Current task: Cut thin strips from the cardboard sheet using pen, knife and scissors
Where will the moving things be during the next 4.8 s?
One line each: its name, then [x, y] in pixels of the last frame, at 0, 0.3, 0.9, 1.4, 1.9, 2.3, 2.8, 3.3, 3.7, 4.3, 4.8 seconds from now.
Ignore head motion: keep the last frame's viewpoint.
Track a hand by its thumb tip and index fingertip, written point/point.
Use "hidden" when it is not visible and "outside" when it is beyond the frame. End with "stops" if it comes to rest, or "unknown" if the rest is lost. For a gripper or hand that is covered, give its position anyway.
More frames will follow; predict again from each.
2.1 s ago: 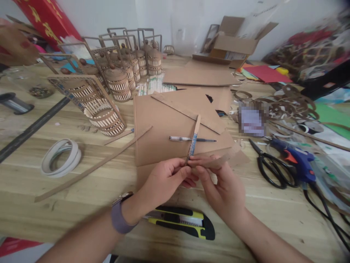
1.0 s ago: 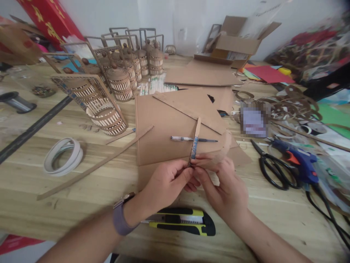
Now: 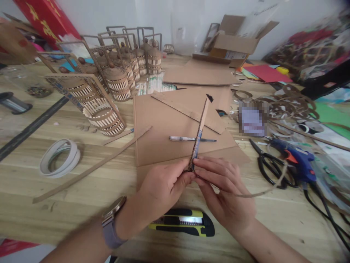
thin corrugated cardboard strip: [197, 140] [195, 143] [194, 142] [189, 147] [194, 144] [196, 145] [193, 145] [194, 146] [192, 147] [199, 146] [195, 146]
curled brown paper liner strip: [262, 192] [258, 180] [238, 174] [239, 166] [237, 166] [236, 171] [240, 167] [233, 162] [229, 156] [239, 169] [234, 159]
left hand: [192, 171]/[194, 174] [189, 170]/[191, 179] [188, 167]/[190, 171] [188, 168]/[186, 176] [185, 170]/[187, 181] [183, 171]/[179, 185] [185, 171]/[186, 183] [182, 170]/[180, 186] [187, 171]/[188, 183] [181, 169]/[187, 179] [188, 168]/[190, 175]
right hand: [198, 175]/[195, 175] [204, 171]/[198, 172] [193, 172]/[194, 172] [200, 167]/[195, 166] [196, 171]/[195, 174] [192, 174]/[192, 177] [195, 174]/[193, 175] [193, 174]/[190, 173] [198, 167]/[192, 165] [195, 172]/[190, 171] [197, 170]/[195, 168]

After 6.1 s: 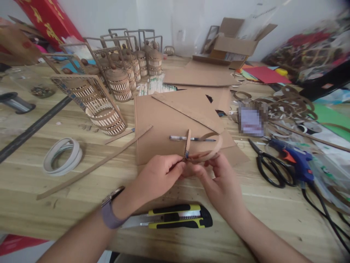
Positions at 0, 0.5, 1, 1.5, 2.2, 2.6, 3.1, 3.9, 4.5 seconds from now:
thin corrugated cardboard strip: [188, 150] [184, 142] [192, 153] [191, 154] [190, 154] [188, 156] [190, 158] [191, 157] [192, 161]
curled brown paper liner strip: [218, 148] [215, 155] [234, 158] [244, 168] [243, 164] [254, 165] [258, 164] [248, 162] [254, 157]
yellow and black utility knife: [176, 216] [179, 203] [194, 194] stops
left hand: [184, 163]/[185, 174] [176, 154]/[180, 158] [184, 166]/[189, 168] [184, 167]/[187, 174] [186, 168]/[185, 178] [189, 170]/[188, 176] [188, 169]/[185, 180] [188, 169]/[185, 179] [188, 172]/[183, 186]
right hand: [192, 164]/[195, 160] [189, 216]/[189, 199] [191, 170]/[190, 166] [195, 170]/[191, 171] [193, 170]/[194, 172] [199, 170]/[196, 170] [200, 167]/[196, 166] stops

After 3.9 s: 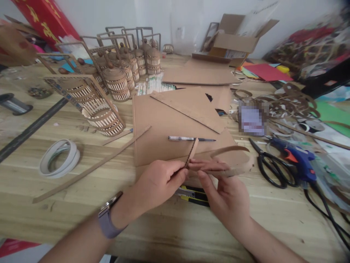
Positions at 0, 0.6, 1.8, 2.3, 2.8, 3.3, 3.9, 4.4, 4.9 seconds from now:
thin corrugated cardboard strip: [190, 159] [190, 163] [187, 162] [185, 164] [187, 164] [186, 166] stops
curled brown paper liner strip: [249, 164] [255, 159] [252, 169] [249, 162] [267, 168] [268, 168] [246, 161] [250, 161] [261, 161]
left hand: [187, 170]/[184, 180] [187, 173]/[182, 188] [185, 169]/[187, 176] [186, 170]/[186, 177] [186, 170]/[185, 181] [186, 171]/[186, 181] [186, 169]/[190, 175] [186, 169]/[191, 171] [186, 171]/[188, 178]

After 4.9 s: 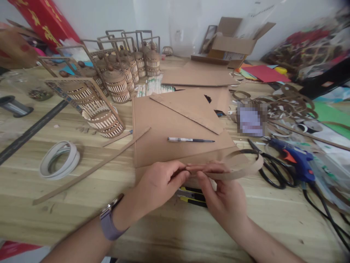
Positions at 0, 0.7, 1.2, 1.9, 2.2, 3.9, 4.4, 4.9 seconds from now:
thin corrugated cardboard strip: [185, 169] [188, 166] [192, 191] [100, 172] [102, 167] stops
curled brown paper liner strip: [258, 162] [237, 149] [253, 145] [275, 149] [287, 142] hidden hidden hidden
left hand: [185, 172]/[187, 179] [189, 171]/[191, 164] [184, 196]/[182, 212] [124, 174]/[127, 163] [147, 186]/[149, 171] unknown
right hand: [200, 170]/[196, 171] [199, 165]/[196, 171] [230, 146]/[226, 153] [236, 154]/[221, 151] [255, 151]/[239, 152] unknown

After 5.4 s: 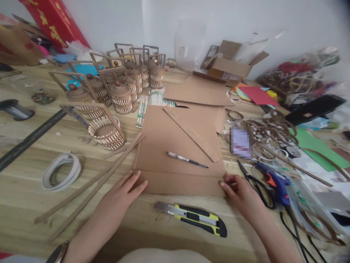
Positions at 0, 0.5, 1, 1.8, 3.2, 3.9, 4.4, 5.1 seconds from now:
wide cardboard straightedge strip: [194, 132] [192, 133] [211, 132] [183, 181] [183, 184] stops
left hand: [118, 195]/[145, 183] [131, 191]/[145, 182] [134, 202]/[143, 191] [140, 180]/[157, 174] [135, 186]/[142, 179] [134, 184]/[141, 179] [135, 183]/[142, 178] [131, 184]/[141, 180]
right hand: [221, 183]/[225, 184] [205, 154]/[206, 148] [228, 152]/[228, 141] [214, 180]/[203, 175] [227, 187]/[214, 178] stops

